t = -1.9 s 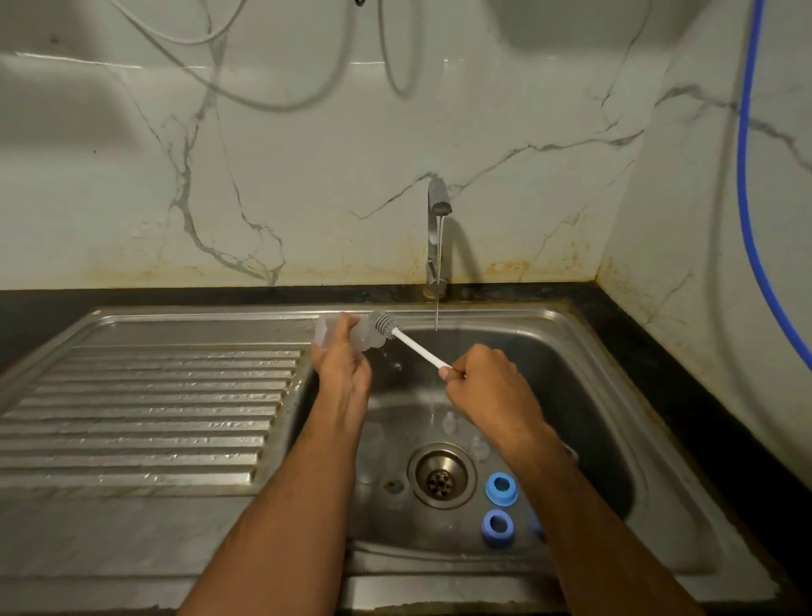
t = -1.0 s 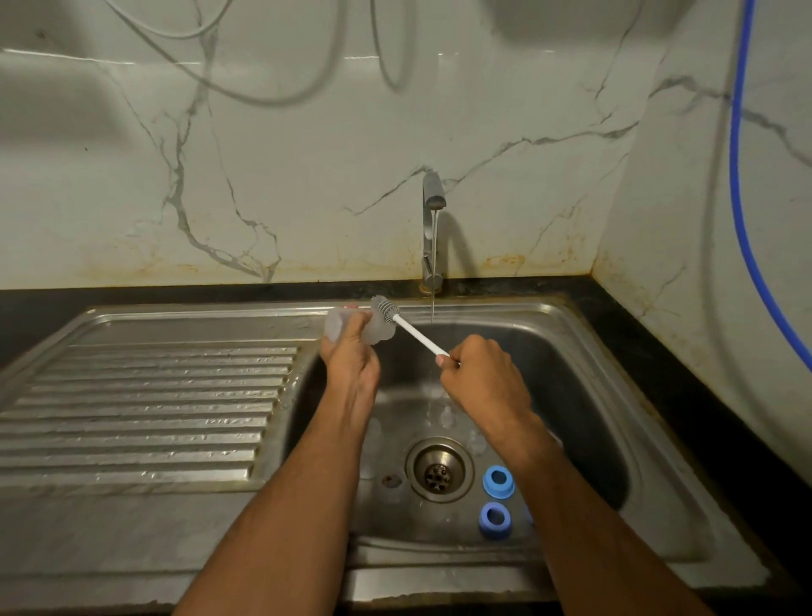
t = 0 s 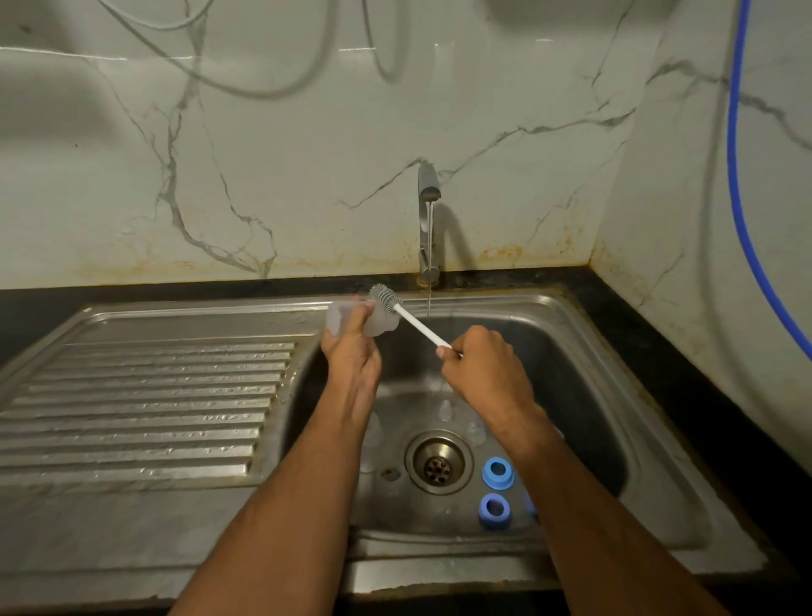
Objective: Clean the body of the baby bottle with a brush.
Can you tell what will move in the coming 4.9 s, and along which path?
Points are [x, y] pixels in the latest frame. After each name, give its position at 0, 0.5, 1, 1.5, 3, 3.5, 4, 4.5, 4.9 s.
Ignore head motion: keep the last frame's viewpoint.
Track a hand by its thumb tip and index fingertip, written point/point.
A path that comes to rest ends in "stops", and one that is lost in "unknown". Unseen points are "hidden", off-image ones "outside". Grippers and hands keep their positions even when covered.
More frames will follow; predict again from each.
clear plastic baby bottle: [362, 318] [351, 320] [357, 322] [362, 317] [385, 327] [379, 332] [371, 333] [373, 335] [362, 329]
white bottle brush with grey bristles: [447, 347] [440, 351] [442, 350] [444, 347] [446, 348] [434, 349] [432, 353] [438, 359] [438, 358]
left hand: [374, 307]/[359, 304] [361, 301]/[348, 306] [370, 308]/[354, 308] [375, 306]/[357, 309] [373, 301]/[381, 313] [362, 304]/[380, 314] [357, 316]/[371, 317] [352, 304]/[365, 318] [340, 306]/[361, 311]
right hand: [439, 343]/[450, 355] [435, 348]/[444, 359] [435, 347]/[446, 358] [435, 344]/[445, 353] [442, 347]/[450, 363] [427, 348]/[437, 360] [426, 350]/[434, 367] [429, 355]/[438, 372] [433, 355]/[441, 375]

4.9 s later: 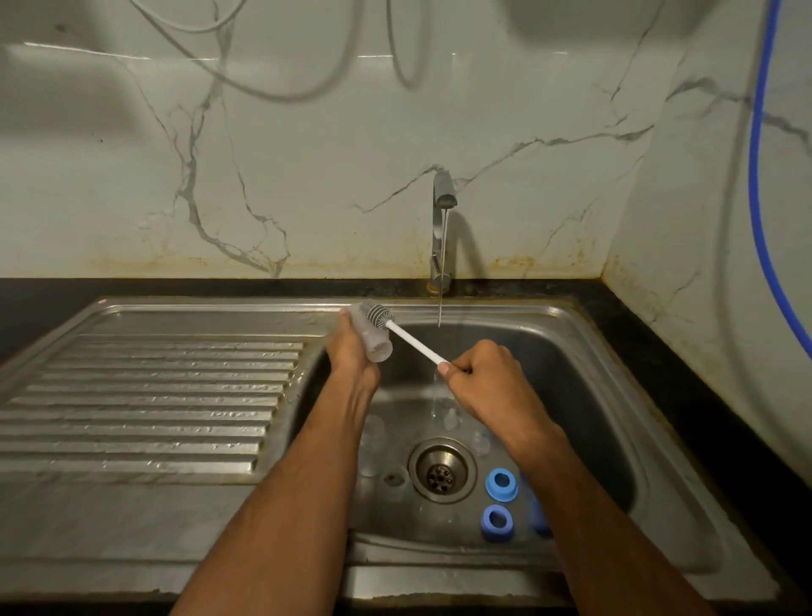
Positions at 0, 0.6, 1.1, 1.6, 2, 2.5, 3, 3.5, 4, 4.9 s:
clear plastic baby bottle: [369, 333] [374, 344] [371, 339] [381, 341] [393, 347] [385, 339] [383, 338] [385, 343] [380, 341] [401, 339]
white bottle brush with grey bristles: [445, 365] [441, 373] [443, 368] [511, 375] [442, 361] [442, 361] [445, 364] [438, 365] [445, 367] [473, 365]
left hand: [349, 308]/[369, 315] [350, 312]/[370, 324] [345, 313]/[371, 324] [361, 304]/[365, 329] [373, 315]/[389, 325] [361, 304]/[383, 319] [356, 314]/[378, 322] [359, 323]/[377, 333] [366, 299]/[388, 318] [416, 345]/[401, 318]
right hand: [440, 362]/[447, 382] [436, 369]/[447, 393] [437, 363]/[445, 388] [515, 374]/[518, 398] [436, 359]/[448, 379] [434, 359]/[444, 379] [439, 361]/[449, 383] [433, 361]/[443, 381] [439, 363]/[448, 385] [470, 363]/[483, 392]

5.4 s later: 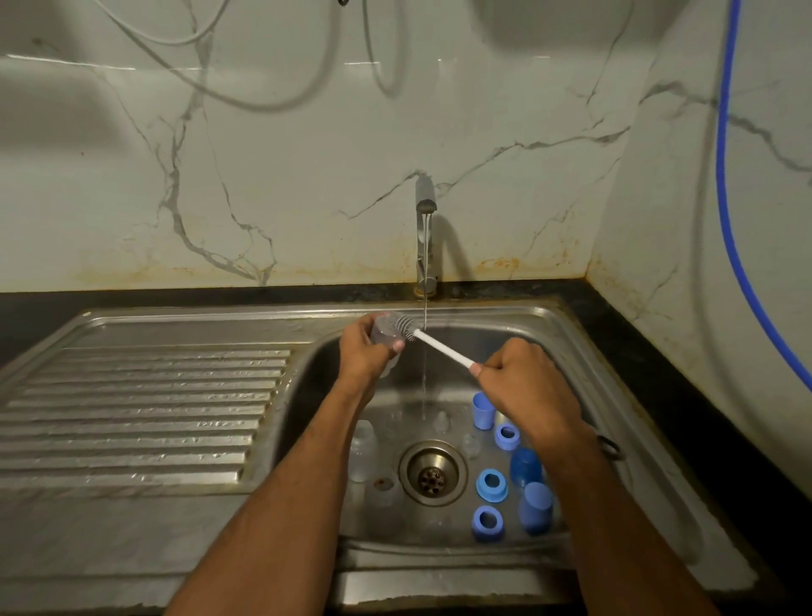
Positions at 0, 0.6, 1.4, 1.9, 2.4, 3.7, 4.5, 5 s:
clear plastic baby bottle: [386, 339] [379, 344] [377, 342] [403, 363] [425, 355] [418, 365] stops
white bottle brush with grey bristles: [478, 368] [469, 372] [473, 371] [497, 367] [501, 348] stops
left hand: [400, 344]/[385, 319] [394, 345]/[377, 322] [394, 346]/[376, 321] [417, 369]/[403, 342] [443, 360]/[417, 327] [427, 376]/[417, 361] [430, 370]/[406, 338] [432, 372]/[408, 340]
right hand: [479, 361]/[494, 384] [469, 366]/[484, 392] [474, 364]/[487, 389] [498, 363]/[500, 383] [501, 344]/[506, 361] stops

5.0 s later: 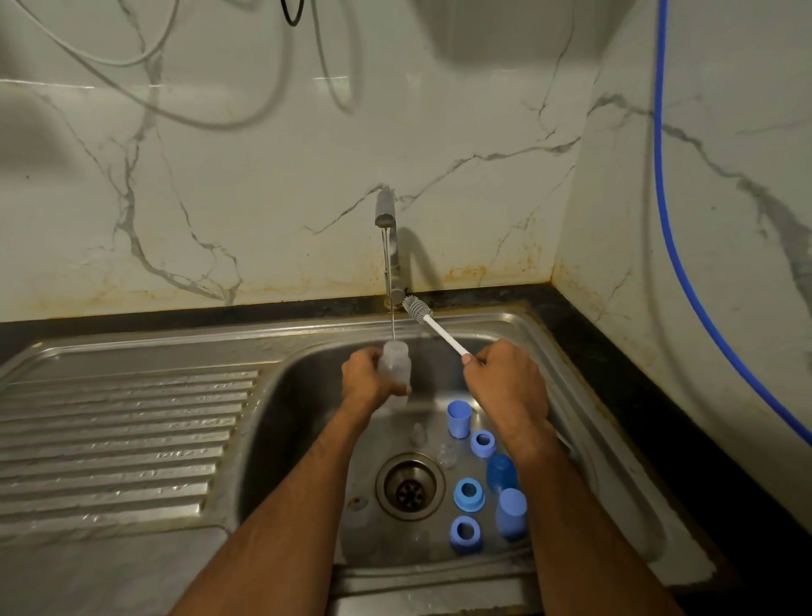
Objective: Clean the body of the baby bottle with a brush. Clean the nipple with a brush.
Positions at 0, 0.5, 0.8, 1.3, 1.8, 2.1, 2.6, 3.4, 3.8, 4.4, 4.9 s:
clear plastic baby bottle: [395, 372] [388, 364] [386, 359] [324, 346] [114, 361] [38, 381] [53, 374] [53, 381] [32, 381] stops
white bottle brush with grey bristles: [469, 358] [470, 369] [474, 401] [425, 408] [212, 408] [145, 418] [151, 403] [161, 408] [177, 407] [394, 405] [483, 385]
left hand: [408, 384]/[383, 352] [405, 378]/[378, 348] [399, 375]/[369, 346] [342, 355]/[296, 323] [112, 379]/[64, 343] [34, 401]/outside [50, 391]/[1, 364] [43, 406]/[5, 384] [26, 423]/outside [278, 400]/[250, 379] [433, 406]/[417, 390]
right hand: [470, 354]/[478, 373] [469, 365]/[476, 384] [472, 396]/[480, 400] [425, 399]/[432, 405] [200, 403]/[224, 419] [128, 413]/[153, 432] [135, 398]/[158, 413] [147, 402]/[168, 419] [157, 403]/[186, 412] [382, 400]/[401, 414] [480, 377]/[492, 394]

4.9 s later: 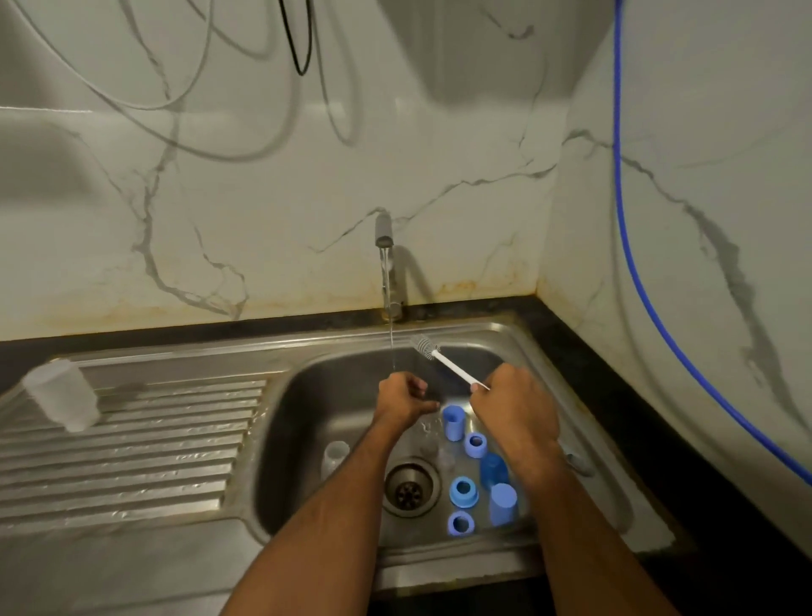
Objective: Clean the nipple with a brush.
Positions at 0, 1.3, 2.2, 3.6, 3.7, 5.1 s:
white bottle brush with grey bristles: [482, 386] [494, 395] [465, 384] [436, 392] [435, 393] [443, 403]
clear silicone bottle nipple: hidden [429, 407] [377, 375] [352, 372] [357, 365] [371, 369]
left hand: [438, 410]/[424, 396] [420, 394]/[425, 399] [371, 369]/[376, 365] [355, 356]/[359, 353] [356, 357]/[360, 346] [374, 347]/[378, 353]
right hand: [480, 379]/[491, 394] [493, 389]/[504, 401] [458, 381]/[469, 399] [428, 390]/[440, 403] [427, 394]/[440, 411] [439, 400]/[439, 420]

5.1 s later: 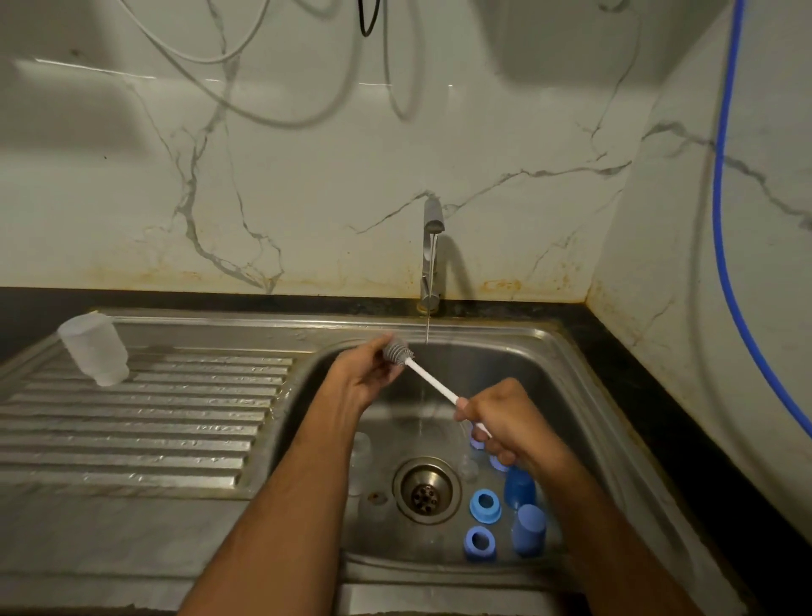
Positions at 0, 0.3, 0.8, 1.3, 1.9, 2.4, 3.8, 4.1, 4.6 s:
white bottle brush with grey bristles: [464, 405] [451, 400] [453, 395] [457, 408] [491, 408] [447, 405] [443, 402] [437, 406] [433, 409]
clear silicone bottle nipple: [388, 357] [378, 343] [380, 350] [385, 342] [377, 356] [386, 366] [393, 360] [385, 365] [387, 369]
left hand: [393, 333]/[397, 340] [383, 323]/[389, 325] [381, 328]/[386, 334] [386, 318]/[393, 320] [373, 338]/[380, 347] [388, 353]/[387, 357] [394, 348]/[393, 349] [386, 354]/[381, 356] [380, 358]/[379, 361]
right hand: [461, 401]/[459, 424] [451, 392]/[446, 415] [448, 392]/[456, 417] [455, 405]/[438, 422] [496, 414]/[483, 429] [442, 397]/[450, 422] [438, 396]/[443, 422] [434, 402]/[439, 425] [428, 404]/[433, 424]

